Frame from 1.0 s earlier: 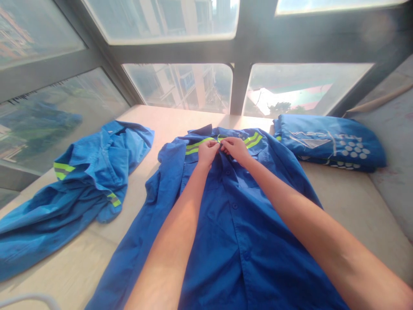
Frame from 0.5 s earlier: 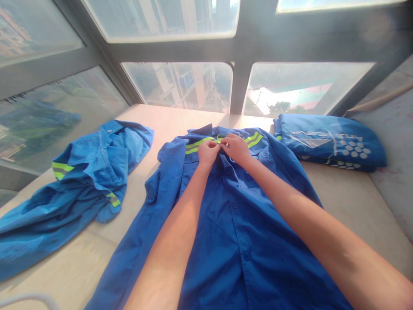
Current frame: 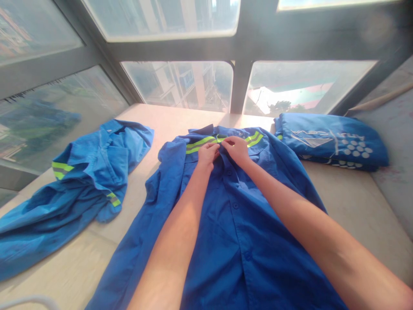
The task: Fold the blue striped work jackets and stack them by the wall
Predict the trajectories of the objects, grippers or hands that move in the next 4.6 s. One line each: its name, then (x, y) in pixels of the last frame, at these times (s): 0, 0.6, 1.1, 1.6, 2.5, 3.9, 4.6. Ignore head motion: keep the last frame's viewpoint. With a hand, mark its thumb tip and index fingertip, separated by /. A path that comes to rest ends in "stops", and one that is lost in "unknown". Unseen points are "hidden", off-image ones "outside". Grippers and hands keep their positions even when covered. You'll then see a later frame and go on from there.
blue work jacket with yellow stripes: (233, 211) (233, 211) (232, 210) (232, 206) (232, 206) (229, 203) (228, 209)
left hand: (221, 144)/(218, 146) (214, 149)/(213, 151) (208, 126)/(206, 133) (205, 136)/(204, 141) (192, 114)/(192, 103) (174, 150)/(163, 144) (103, 278)/(111, 259)
right hand: (223, 143)/(222, 144) (228, 145)/(228, 149) (220, 131)/(222, 127) unknown

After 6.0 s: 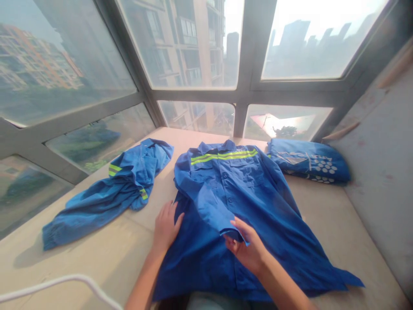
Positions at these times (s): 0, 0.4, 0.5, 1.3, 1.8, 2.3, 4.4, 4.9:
blue work jacket with yellow stripes: (229, 211) (230, 211) (228, 211) (228, 207) (221, 192) (221, 194) (191, 27) (213, 178)
right hand: (231, 224)/(230, 223) (175, 210)/(172, 226) (115, 255)/(127, 262) (284, 207)/(281, 196) (245, 194)/(244, 185) (298, 244)/(288, 229) unknown

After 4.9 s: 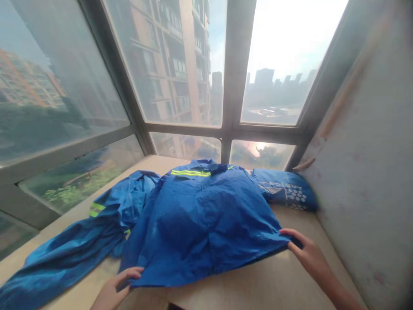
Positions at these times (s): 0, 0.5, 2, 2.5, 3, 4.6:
blue work jacket with yellow stripes: (205, 215) (206, 232) (205, 227) (204, 226) (204, 226) (210, 228)
left hand: (141, 283)/(138, 283) (143, 303)/(150, 291) outside/(293, 307) (228, 244)/(235, 246) (235, 261)/(238, 246) unknown
right hand: (287, 240)/(281, 233) (292, 296)/(282, 277) (285, 155)/(280, 154) (230, 280)/(230, 277) (241, 198)/(237, 205) (252, 196)/(249, 198)

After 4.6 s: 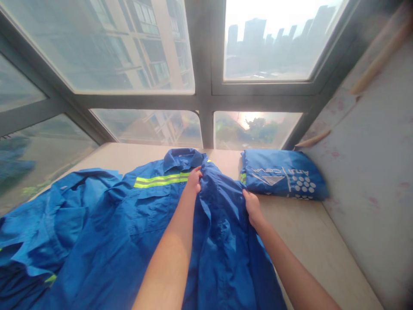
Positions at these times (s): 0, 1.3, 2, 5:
blue work jacket with yellow stripes: (187, 245) (175, 260) (167, 281) (169, 265)
right hand: (243, 191)/(238, 193) (273, 287)/(266, 278) outside/(267, 303) (254, 200)/(245, 192)

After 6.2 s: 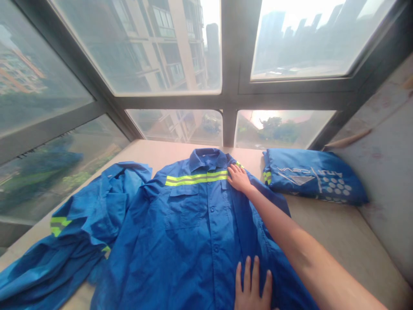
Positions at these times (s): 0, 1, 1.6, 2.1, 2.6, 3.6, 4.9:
blue work jacket with yellow stripes: (208, 243) (215, 237) (215, 245) (214, 249) (216, 256) (223, 275) (224, 273)
left hand: (277, 306)/(271, 275) (223, 154)/(220, 152) (227, 197)/(228, 189) (96, 301)/(88, 293) unknown
right hand: (228, 177)/(228, 168) (233, 187)/(233, 177) (239, 174)/(234, 165) (260, 250)/(253, 233) (274, 263)/(267, 242) (257, 271)/(251, 256) outside/(210, 298)

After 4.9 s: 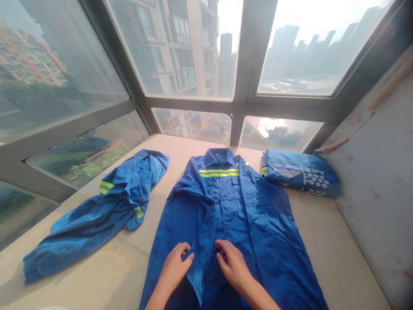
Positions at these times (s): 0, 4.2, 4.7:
blue work jacket with yellow stripes: (225, 231) (223, 226) (223, 221)
right hand: (221, 256)/(213, 244) (199, 245)/(202, 250) unknown

